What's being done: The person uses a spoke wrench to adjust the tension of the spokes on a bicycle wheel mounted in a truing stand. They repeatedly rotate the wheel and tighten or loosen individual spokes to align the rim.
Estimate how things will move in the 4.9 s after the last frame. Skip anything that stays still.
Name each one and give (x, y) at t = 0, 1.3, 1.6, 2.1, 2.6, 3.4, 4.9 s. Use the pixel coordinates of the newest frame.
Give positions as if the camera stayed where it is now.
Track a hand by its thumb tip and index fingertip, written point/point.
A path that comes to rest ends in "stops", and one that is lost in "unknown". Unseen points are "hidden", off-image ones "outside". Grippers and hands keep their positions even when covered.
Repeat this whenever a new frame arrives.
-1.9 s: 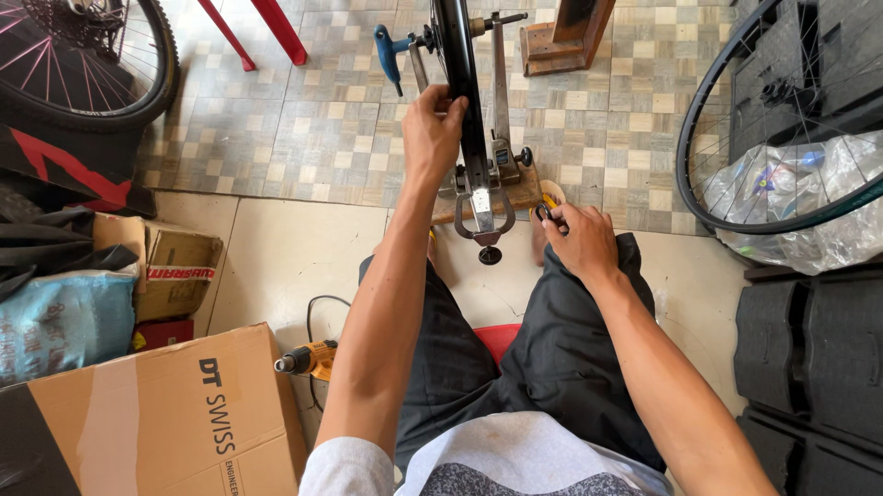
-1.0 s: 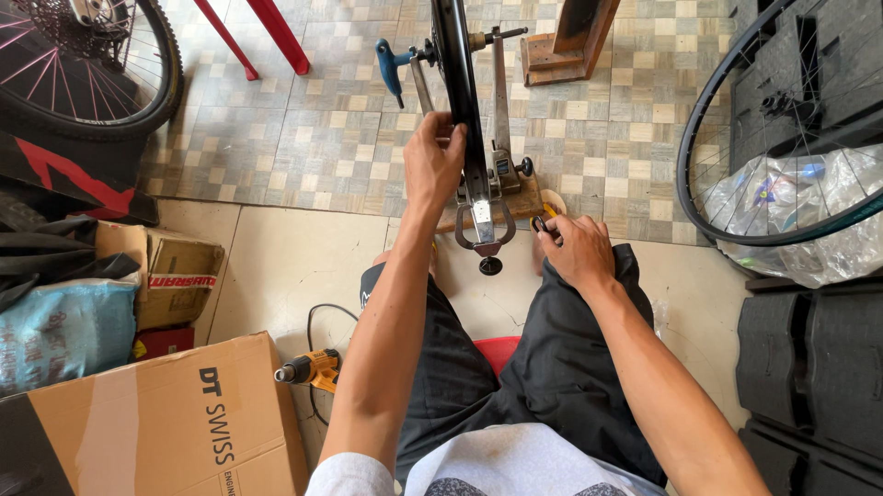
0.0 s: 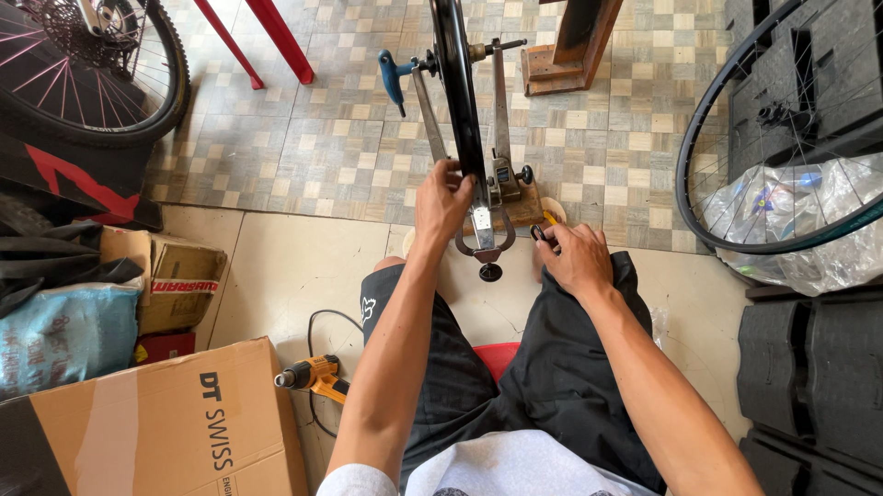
black spoked bicycle wheel without tire: (459, 83) (457, 83) (458, 85) (458, 85) (459, 86) (459, 87) (441, 104)
small black loop spoke wrench: (539, 233) (539, 233) (539, 234) (539, 234) (539, 235) (537, 236) (498, 194)
left hand: (468, 177)/(459, 167) (459, 148)/(454, 149) (445, 97)/(436, 85) (474, 193)/(462, 178) (455, 129)/(444, 118) (461, 168)/(455, 163) (464, 198)/(464, 201)
right hand: (539, 245)/(547, 239) (539, 244)/(546, 240) (539, 245)/(546, 241) (538, 245)/(545, 241) (539, 245)/(546, 240) (538, 246)/(546, 242) (494, 197)/(500, 201)

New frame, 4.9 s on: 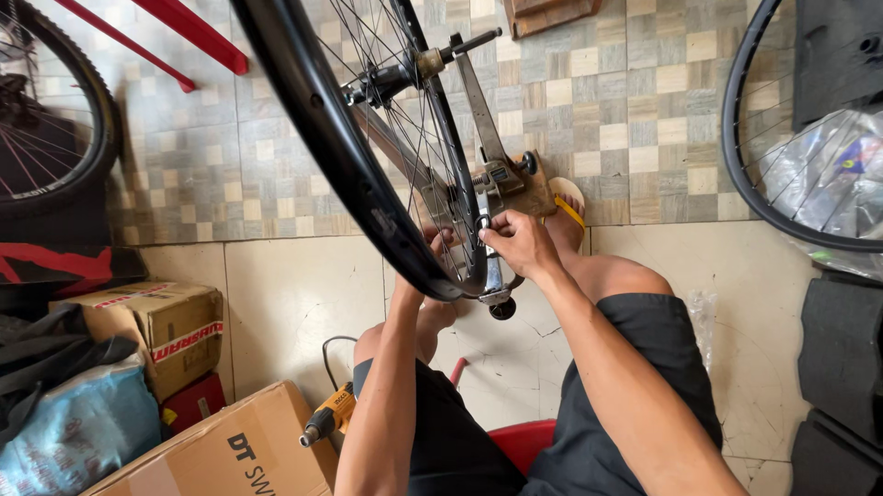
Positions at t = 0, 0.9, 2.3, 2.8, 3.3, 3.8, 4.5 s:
small black loop spoke wrench: (487, 225) (474, 239) (474, 232) (479, 230) (479, 224) (474, 235) (481, 242)
left hand: (445, 232)/(446, 230) (470, 233)/(473, 230) (465, 220)/(466, 218) (476, 227)/(453, 248) (468, 229)/(461, 230) (466, 226)/(465, 226) (473, 231)/(461, 247)
right hand: (482, 233)/(491, 231) (469, 245)/(475, 237) (473, 240)/(481, 236) (475, 235)/(474, 229) (480, 233)/(491, 231) (471, 247)/(479, 243) (475, 242)/(471, 236)

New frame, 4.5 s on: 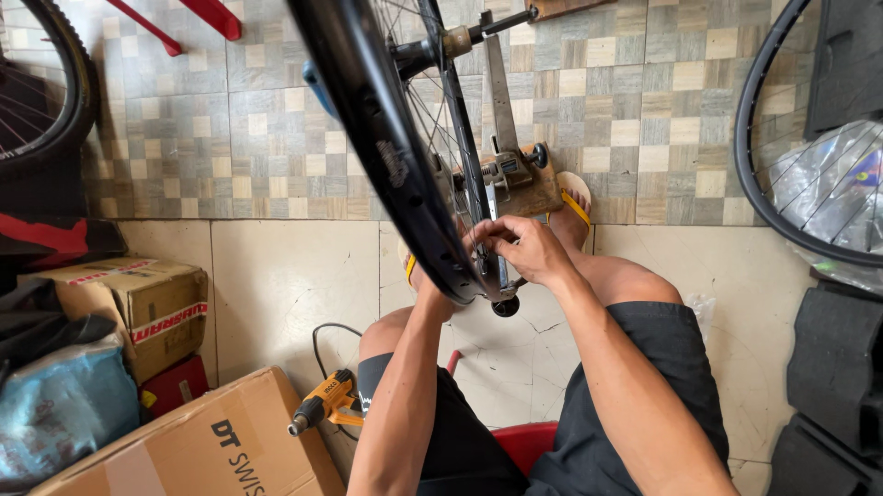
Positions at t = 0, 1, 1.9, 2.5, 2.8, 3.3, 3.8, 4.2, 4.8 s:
black spoked bicycle wheel without tire: (407, 103) (467, 86) (447, 185) (444, 155) (439, 152) (436, 142) (433, 167) (432, 180) (431, 169)
small black loop spoke wrench: (491, 240) (584, 242) (581, 289) stops
left hand: (485, 228)/(470, 244) (487, 221)/(478, 209) (443, 268)/(445, 237) (464, 260)/(455, 242) (477, 283)/(464, 261) (467, 272)/(456, 251) (466, 273)/(449, 250) (462, 271)/(436, 241) (462, 265)/(436, 236)
right hand: (485, 240)/(481, 233) (587, 253)/(600, 241) (583, 302)/(592, 286) stops

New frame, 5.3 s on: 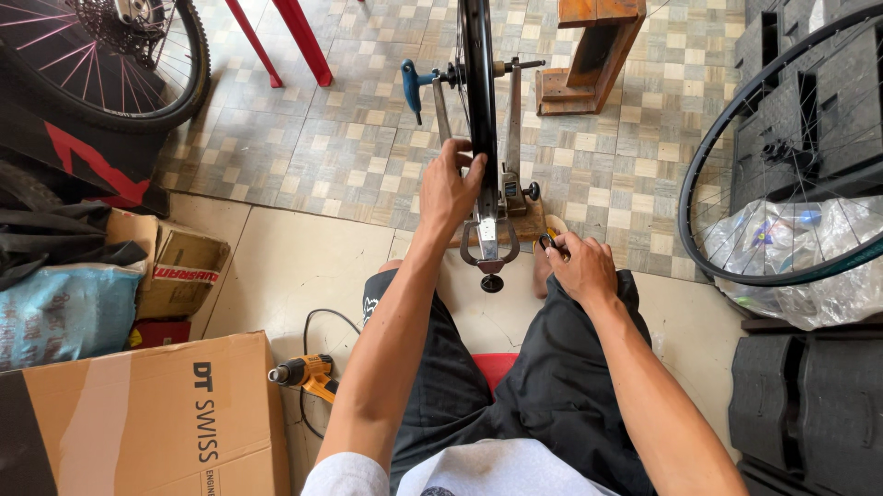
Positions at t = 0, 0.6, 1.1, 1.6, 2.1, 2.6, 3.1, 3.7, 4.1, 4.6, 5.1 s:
black spoked bicycle wheel without tire: (479, 91) (477, 89) (477, 90) (478, 88) (476, 87) (473, 88) (476, 98) (487, 128) (480, 130) (464, 125) (464, 125)
small black loop spoke wrench: (548, 242) (548, 243) (546, 243) (545, 244) (544, 245) (543, 247) (542, 252) (558, 257) (549, 259) hidden hidden
left hand: (480, 157)/(467, 149) (480, 157)/(466, 148) (479, 162)/(464, 149) (480, 178)/(468, 168) (479, 193)/(468, 185) (479, 182)/(471, 184) (499, 160)/(480, 169) (504, 214)/(488, 214) (501, 211)/(490, 215) (445, 210)/(445, 193) (419, 239)/(412, 237)
right hand: (549, 251)/(557, 246) (549, 251)/(555, 246) (548, 251)/(555, 246) (547, 251)/(555, 246) (547, 254)/(554, 248) (545, 256)/(553, 248) (544, 261)/(551, 257) (556, 262)/(566, 256) (543, 257)/(540, 248) (498, 301)/(514, 303) (478, 306)/(495, 314)

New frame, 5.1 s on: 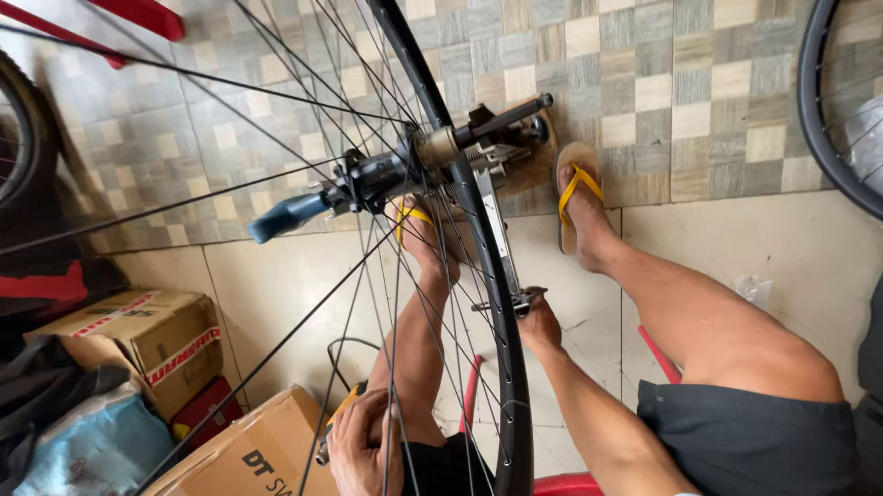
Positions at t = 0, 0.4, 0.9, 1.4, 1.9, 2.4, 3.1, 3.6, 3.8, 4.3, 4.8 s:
left hand: (396, 404)/(386, 393) (394, 408)/(383, 401) (394, 409)/(383, 400) (396, 401)/(383, 399) (400, 420)/(395, 411) (403, 416)/(397, 410) (405, 400)/(395, 397) (410, 404)/(406, 404) (411, 408)/(404, 408) (412, 405)/(405, 404) outside
right hand: (503, 305)/(527, 294) (502, 306)/(528, 292) (502, 312)/(519, 296) (503, 317)/(525, 291) (528, 228)/(522, 237) (501, 228)/(495, 225) (522, 249)/(519, 258) (524, 318)/(529, 300) (526, 323)/(532, 302) (521, 330)/(532, 303) (522, 326)/(540, 289)

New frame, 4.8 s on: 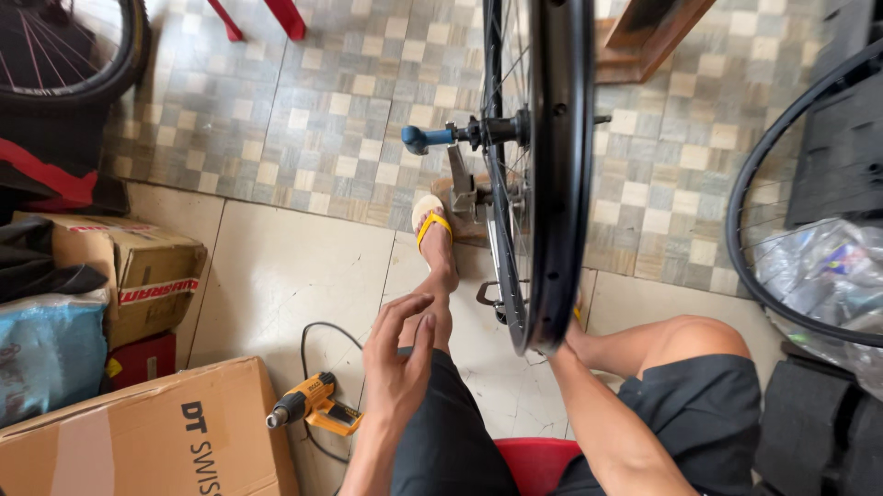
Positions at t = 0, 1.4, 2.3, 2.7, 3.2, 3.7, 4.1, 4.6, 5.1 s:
black spoked bicycle wheel without tire: (538, 145) (538, 145) (498, 105) (536, 150) (523, 117) (523, 117) (529, 109) (528, 118) (538, 118)
left hand: (430, 315)/(428, 294) outside (496, 264)/(506, 259) (467, 230)/(513, 208) (474, 265)/(493, 253) (475, 263)/(496, 257) (459, 256)/(481, 250) (470, 221)/(483, 217) (480, 223)/(494, 223)
right hand: (508, 320)/(526, 296) (604, 325)/(617, 270) (574, 311)/(580, 277) (580, 314)/(583, 284) (577, 311)/(578, 282) (568, 307)/(570, 281) (563, 301)/(566, 279) (516, 298)/(519, 285) (513, 299)/(516, 286)

